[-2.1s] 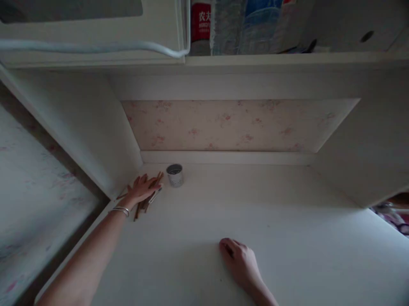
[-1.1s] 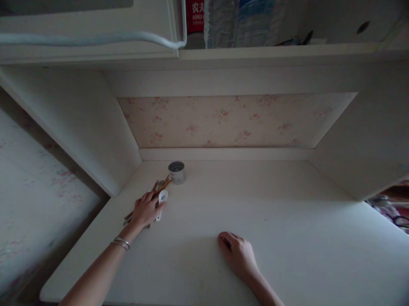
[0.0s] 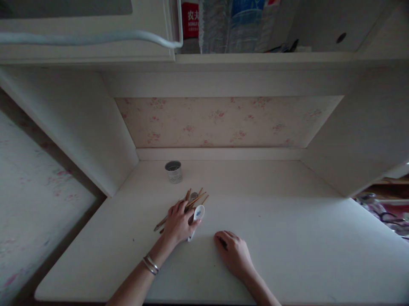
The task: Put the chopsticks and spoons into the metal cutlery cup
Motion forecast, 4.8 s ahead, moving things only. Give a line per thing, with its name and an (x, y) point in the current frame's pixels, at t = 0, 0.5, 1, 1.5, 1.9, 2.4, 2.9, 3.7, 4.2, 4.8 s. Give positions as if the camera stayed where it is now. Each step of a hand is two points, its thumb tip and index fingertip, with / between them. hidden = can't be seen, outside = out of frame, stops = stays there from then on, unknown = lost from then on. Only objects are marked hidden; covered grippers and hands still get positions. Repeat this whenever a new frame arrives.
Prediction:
metal cutlery cup: (174, 172) (174, 172) (174, 172) (175, 173) (206, 180) (231, 209) stops
left hand: (199, 220)/(198, 211) (163, 232)/(164, 224) (159, 247)/(160, 245) (160, 248)/(163, 246) (164, 249)/(166, 247) (164, 248)/(166, 246) (165, 248)/(166, 245) (177, 220)/(179, 219) (188, 206)/(189, 210) (185, 201)/(185, 202)
right hand: (219, 237)/(215, 241) (218, 236)/(213, 240) (181, 188)/(180, 179) (179, 173)/(179, 174) (213, 184)/(212, 183) (240, 218)/(237, 215) (238, 221)/(234, 218) (244, 236)/(244, 238) (243, 238)/(241, 240) (243, 240)/(240, 242)

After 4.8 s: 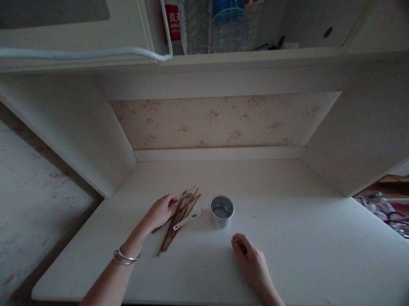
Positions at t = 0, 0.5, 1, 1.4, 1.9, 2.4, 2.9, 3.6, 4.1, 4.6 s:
light wooden chopstick: (179, 200) (194, 191) (215, 190) stops
dark reddish-brown chopstick: (170, 216) (170, 216) (170, 216) (170, 216) (170, 216) (170, 216) (170, 216) (170, 216) (174, 216) (177, 202)
left hand: (177, 202)/(178, 203) (195, 189)/(194, 185) (218, 191)/(218, 192) (218, 192)/(219, 195) (219, 192)/(220, 195) (215, 196)/(214, 194) (204, 244)/(209, 247) (199, 253)/(203, 258) stops
right hand: (234, 241)/(233, 243) (234, 241)/(232, 243) (234, 241)/(232, 242) (233, 241)/(232, 243) (233, 241)/(232, 243) (234, 241)/(231, 243) (222, 246)/(221, 249) (172, 211)/(176, 214) (176, 210)/(178, 214) (176, 206)/(176, 207)

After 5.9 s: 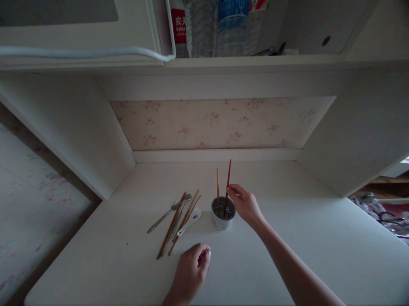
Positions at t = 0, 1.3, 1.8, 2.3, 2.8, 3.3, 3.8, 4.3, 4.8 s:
brown wooden chopstick: (172, 224) (172, 224) (172, 224) (172, 224) (172, 224) (172, 224) (174, 225) (180, 216) (200, 186)
left hand: (209, 251)/(212, 255) (209, 251)/(212, 255) (209, 251)/(212, 255) (204, 250)/(207, 254) (174, 215)/(175, 219) (177, 216)/(175, 222) (176, 216)/(176, 223) (182, 205)/(185, 201) (200, 185)/(199, 183)
right hand: (229, 189)/(226, 189) (223, 194)/(219, 195) (223, 194)/(219, 195) (235, 198)/(231, 198) (244, 226)/(241, 226) (242, 227)/(238, 227) (242, 228)/(238, 229) (241, 227)/(237, 229) (236, 232)/(231, 218)

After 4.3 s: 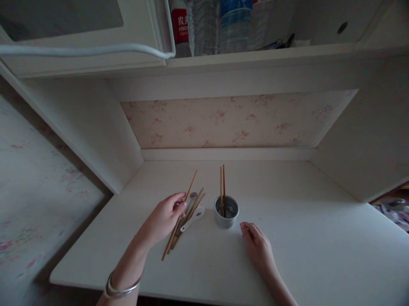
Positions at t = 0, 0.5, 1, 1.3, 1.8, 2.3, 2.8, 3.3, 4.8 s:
brown wooden chopstick: (181, 212) (200, 183) (211, 184) (217, 187) (219, 191) (223, 189) stops
brown wooden chopstick: (177, 220) (177, 220) (177, 220) (177, 220) (177, 220) (177, 220) (177, 220) (177, 220) (238, 207)
left hand: (184, 202)/(187, 199) (202, 183)/(201, 181) (214, 186)/(215, 185) (218, 190)/(220, 191) (220, 194)/(221, 195) (212, 197)/(215, 197) (211, 244)/(216, 246) (207, 252)/(209, 260) (212, 251)/(216, 255)
right hand: (244, 227)/(240, 228) (238, 232)/(234, 217) (237, 232)/(232, 222) (238, 232)/(233, 223) (239, 231)/(233, 225) (239, 231)/(234, 225) (241, 233)/(239, 231) (177, 215)/(173, 218) (242, 205)/(255, 192)

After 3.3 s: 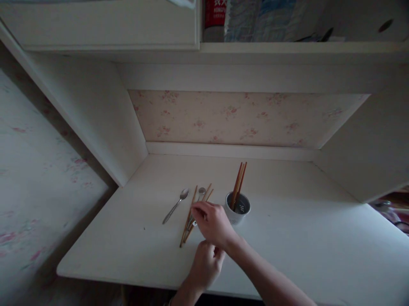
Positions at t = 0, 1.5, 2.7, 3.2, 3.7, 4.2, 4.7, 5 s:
brown wooden chopstick: (189, 214) (263, 203) (248, 186) (246, 187) stops
left hand: (222, 247)/(224, 254) (228, 246)/(231, 249) (228, 244)/(232, 246) (228, 245)/(231, 247) (228, 245)/(231, 249) (227, 244)/(232, 248) (230, 248)/(233, 252) (217, 223)/(218, 221)
right hand: (195, 210)/(190, 212) (269, 201)/(281, 189) (248, 186)/(245, 184) (246, 189)/(243, 188) (244, 190)/(242, 188) (243, 189)/(241, 187) (254, 196)/(251, 194) (260, 217)/(257, 216)

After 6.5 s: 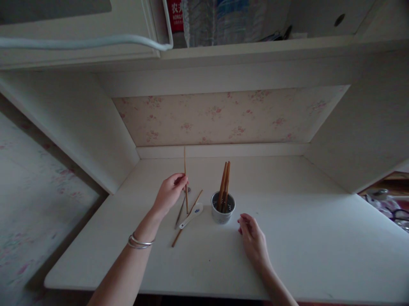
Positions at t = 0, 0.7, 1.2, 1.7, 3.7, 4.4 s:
light wooden chopstick: (186, 181) (214, 180) (217, 186) stops
light wooden chopstick: (187, 218) (187, 218) (187, 218) (187, 218) (187, 218) (179, 193)
left hand: (186, 177)/(187, 178) (217, 179)/(217, 181) (218, 188)/(218, 190) (219, 191)/(219, 193) (204, 251)/(207, 261) (205, 252)/(208, 260)

